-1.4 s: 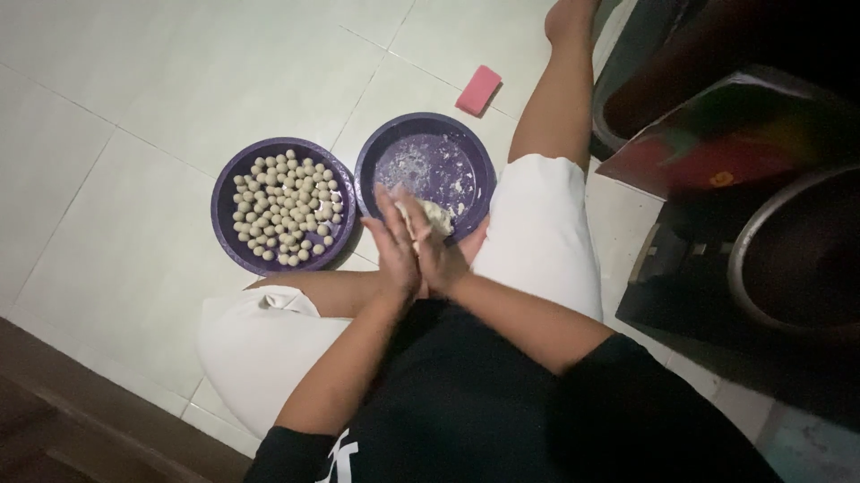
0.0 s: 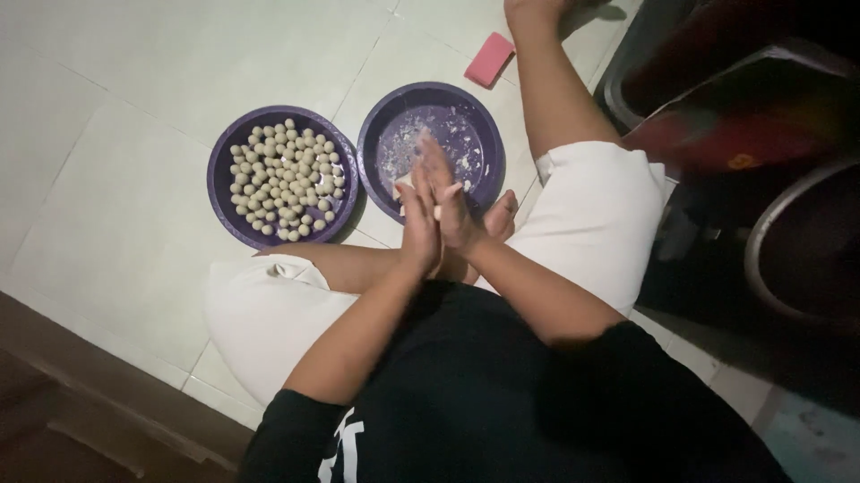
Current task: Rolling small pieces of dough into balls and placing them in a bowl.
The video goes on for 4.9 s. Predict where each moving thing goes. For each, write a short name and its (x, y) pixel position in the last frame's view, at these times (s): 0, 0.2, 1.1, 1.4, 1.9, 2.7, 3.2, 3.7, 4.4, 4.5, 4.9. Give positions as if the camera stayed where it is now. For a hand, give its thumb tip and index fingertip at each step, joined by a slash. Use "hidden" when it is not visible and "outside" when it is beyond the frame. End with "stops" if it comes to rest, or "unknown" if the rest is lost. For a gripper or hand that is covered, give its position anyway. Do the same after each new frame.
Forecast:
small piece of dough: hidden hidden hidden hidden hidden hidden hidden hidden (373, 169) (383, 175) (404, 192)
left hand: (384, 181)/(416, 157) (374, 178)/(405, 155) (390, 186)/(420, 171) (387, 184)/(409, 164) (381, 192)/(404, 195) (402, 214)/(395, 193) (411, 201)/(415, 186) (413, 196)/(413, 185) (382, 175)/(381, 169) (388, 182)/(387, 175) (416, 200)/(406, 180)
right hand: (460, 186)/(419, 140) (448, 200)/(410, 158) (455, 208)/(405, 157) (450, 222)/(401, 163) (413, 183)/(418, 146) (429, 203)/(424, 178) (428, 213)/(422, 183) (432, 209)/(426, 181) (427, 207)/(424, 175) (420, 210)/(419, 171) (414, 212)/(410, 192)

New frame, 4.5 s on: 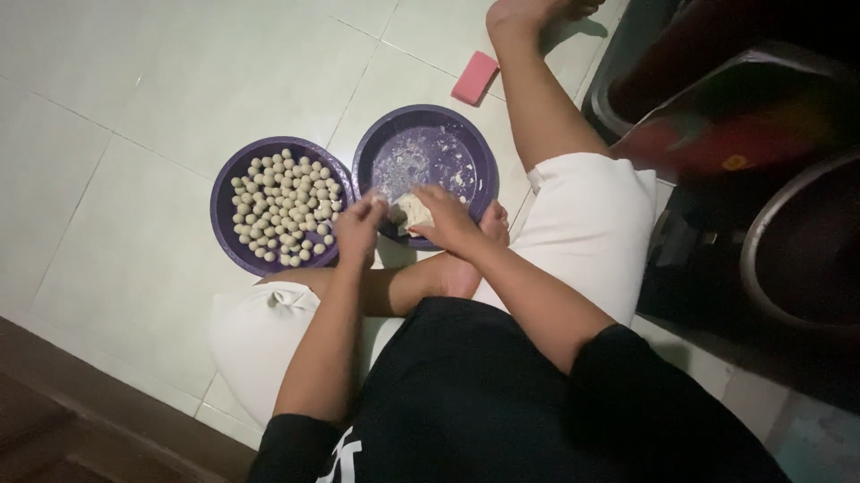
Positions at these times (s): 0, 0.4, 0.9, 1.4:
small piece of dough: (376, 200) (397, 215) stops
left hand: (381, 206)/(380, 199) (409, 222)/(399, 203) (400, 215)/(402, 213) (405, 218)/(405, 214)
right hand: (414, 231)/(411, 194) (407, 235)/(402, 215) (407, 234)/(399, 211) (410, 224)/(405, 217)

